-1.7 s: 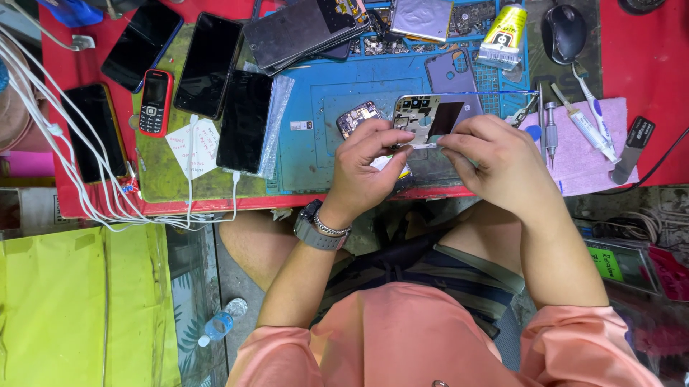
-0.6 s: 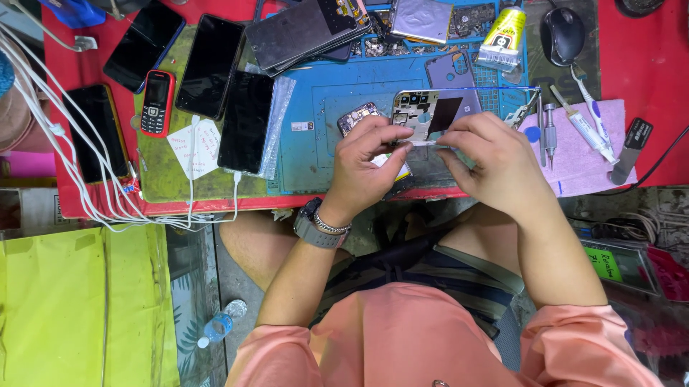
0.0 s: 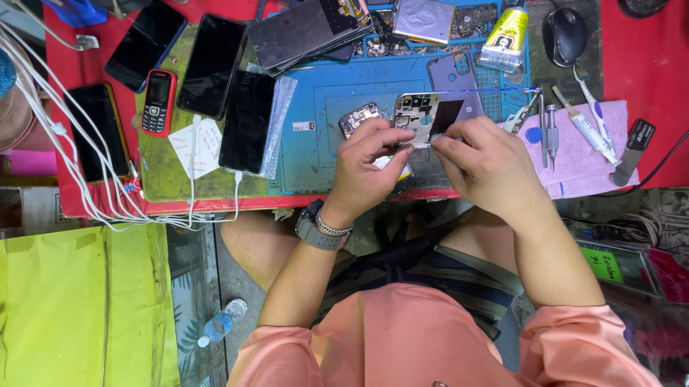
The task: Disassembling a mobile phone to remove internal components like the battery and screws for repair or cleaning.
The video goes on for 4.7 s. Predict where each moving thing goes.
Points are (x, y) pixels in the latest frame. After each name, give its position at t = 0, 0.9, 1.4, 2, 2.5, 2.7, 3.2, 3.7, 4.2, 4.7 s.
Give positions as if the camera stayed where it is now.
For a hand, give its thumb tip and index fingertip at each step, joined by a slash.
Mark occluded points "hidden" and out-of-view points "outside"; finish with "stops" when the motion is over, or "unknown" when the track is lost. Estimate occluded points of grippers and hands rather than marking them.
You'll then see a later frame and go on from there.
silver phone mid-frame: (463, 116) (464, 113) (463, 114) (462, 116) (462, 118) (466, 126) (471, 148) (470, 148) (467, 129) (461, 120)
left hand: (409, 147)/(411, 131) (408, 144)/(411, 126) (409, 147)/(411, 128) (408, 147)/(410, 130) (407, 148)/(409, 132) (401, 150)/(402, 137) (402, 155)/(401, 152) (400, 153)/(400, 151) (413, 159)/(408, 138) (416, 149)/(403, 133)
right hand: (443, 144)/(439, 146) (440, 148)/(437, 143) (433, 142)/(434, 146) (435, 142)/(434, 145) (437, 144)/(438, 148) (458, 155)/(460, 153) (541, 169)/(577, 152) (519, 161)/(528, 156) (520, 142)/(523, 147) (516, 132)/(522, 138)

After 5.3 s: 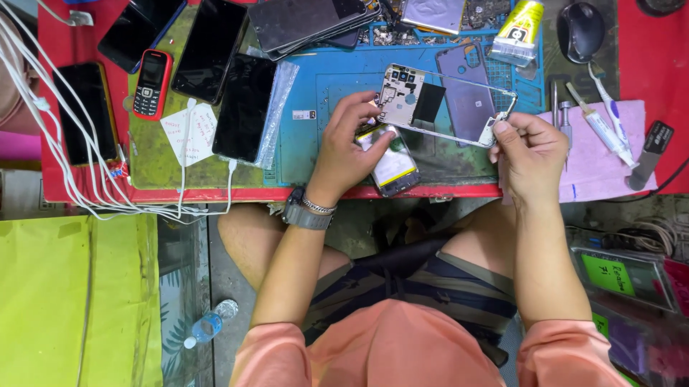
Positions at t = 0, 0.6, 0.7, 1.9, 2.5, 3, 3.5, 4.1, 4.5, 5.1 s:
silver phone mid-frame: (447, 105) (465, 68) (472, 76) (464, 79) stops
white and purple toothbrush: (611, 106) (611, 106) (611, 106) (611, 106) (667, 66) (435, 184) (430, 182) (445, 176) (451, 170) (431, 187)
left hand: (389, 135)/(380, 113) (357, 136)/(359, 122) (361, 145)/(363, 130) (413, 186)/(426, 136) (411, 173)/(400, 130) stops
right hand: (497, 123)/(503, 120) (508, 96)/(513, 99) (514, 99)/(521, 104) (580, 120)/(581, 100) (670, 92)/(662, 91) (441, 205)/(434, 188) (431, 203)/(426, 184) (447, 199)/(442, 177) (449, 187)/(445, 169) (427, 199)/(425, 184)

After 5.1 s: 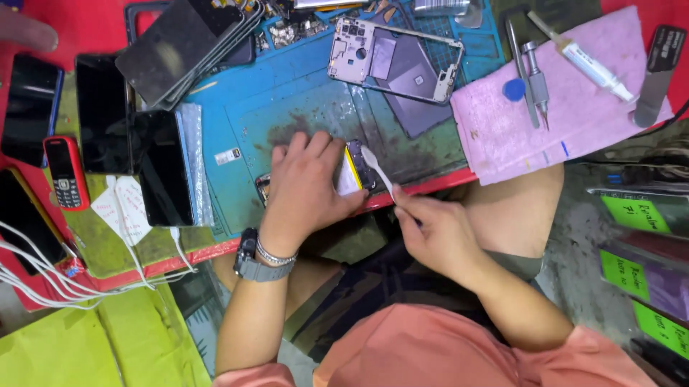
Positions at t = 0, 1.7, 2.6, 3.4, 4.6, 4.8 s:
opened phone with exposed battery: (318, 177) (292, 189) (280, 226) (280, 226) (322, 170) (323, 173)
white and purple toothbrush: (395, 197) (437, 214) (426, 216) (427, 201) (408, 215) (413, 218)
left hand: (365, 199)/(340, 148) (293, 151)/(266, 128) (430, 379)/outside outside (326, 206)/(298, 175) (325, 206)/(297, 175)
right hand: (394, 212)/(387, 195) (443, 230)/(446, 205) (434, 232)/(436, 207) (436, 218)/(435, 195) (423, 239)/(419, 213) (424, 235)/(420, 213)

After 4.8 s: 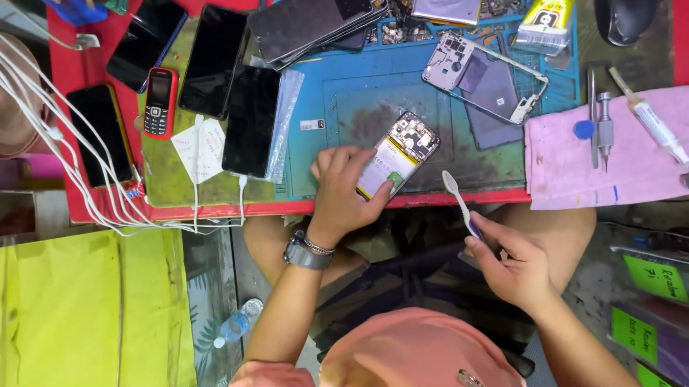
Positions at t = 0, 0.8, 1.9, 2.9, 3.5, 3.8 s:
opened phone with exposed battery: (395, 159) (394, 157) (394, 160) (406, 170) (406, 165) (399, 165)
white and purple toothbrush: (469, 218) (433, 203) (431, 203) (481, 191) (447, 192) (517, 158)
left hand: (391, 188)/(374, 153) (391, 203)/(358, 159) (391, 203)/(359, 160) (378, 190)/(382, 179) (376, 185)/(378, 177) (370, 183)/(371, 170)
right hand: (470, 239)/(474, 218) (437, 218)/(426, 203) (436, 221)/(425, 204) (481, 210)/(483, 188) (447, 209)/(443, 193) (511, 178)/(524, 156)

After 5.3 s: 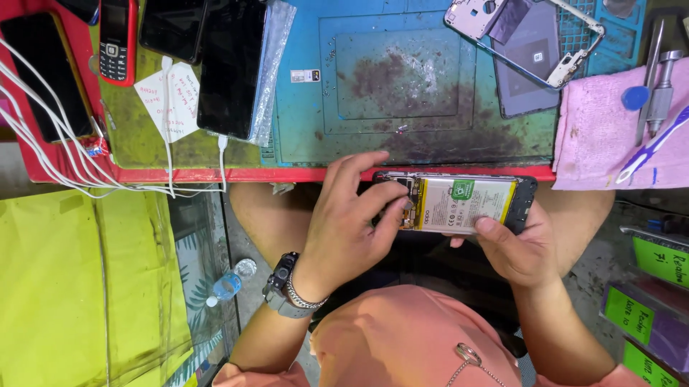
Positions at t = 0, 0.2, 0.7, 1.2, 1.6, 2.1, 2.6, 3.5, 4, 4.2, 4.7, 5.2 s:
opened phone with exposed battery: (454, 203) (452, 203) (434, 202) (434, 202) (425, 151) (408, 101) (412, 87) (413, 81) (409, 96) stops
left hand: (403, 198)/(403, 188) (409, 193)/(407, 187) (396, 193)/(386, 189) (398, 194)/(388, 188) (390, 202)/(389, 125) (389, 147)/(372, 100) (385, 129)/(368, 98) (382, 123)/(366, 94) (392, 143)/(372, 108) (392, 144)/(374, 107) (369, 146)/(365, 115) (358, 116)/(362, 107)
right hand: (479, 221)/(479, 193) (470, 222)/(471, 200) (449, 220)/(449, 203) (459, 215)/(454, 194) (453, 167)/(453, 146) (482, 114)/(494, 96) (472, 113)/(493, 76) (466, 114)/(494, 67) (482, 109)/(486, 100) (481, 108)/(485, 100) stops

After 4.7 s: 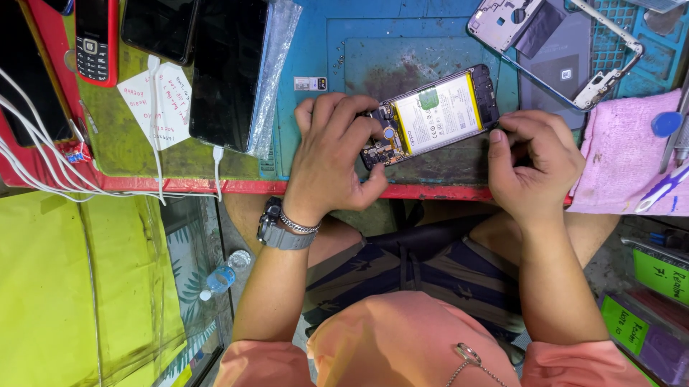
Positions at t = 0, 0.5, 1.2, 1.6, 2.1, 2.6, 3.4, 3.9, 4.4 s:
opened phone with exposed battery: (425, 117) (429, 122) (427, 128) (424, 125) (419, 137) stops
left hand: (379, 169)/(376, 136) (369, 136)/(373, 126) (400, 152)/(386, 108) (398, 152)/(387, 104) (365, 141)/(348, 162) outside unknown
right hand: (501, 129)/(503, 124) (504, 127)/(502, 125) (509, 131)/(506, 128) (511, 129)/(507, 126) (510, 131)/(507, 130) (505, 131)/(504, 129) outside/(294, 377) (388, 303)/(354, 290) (581, 384)/(625, 371)

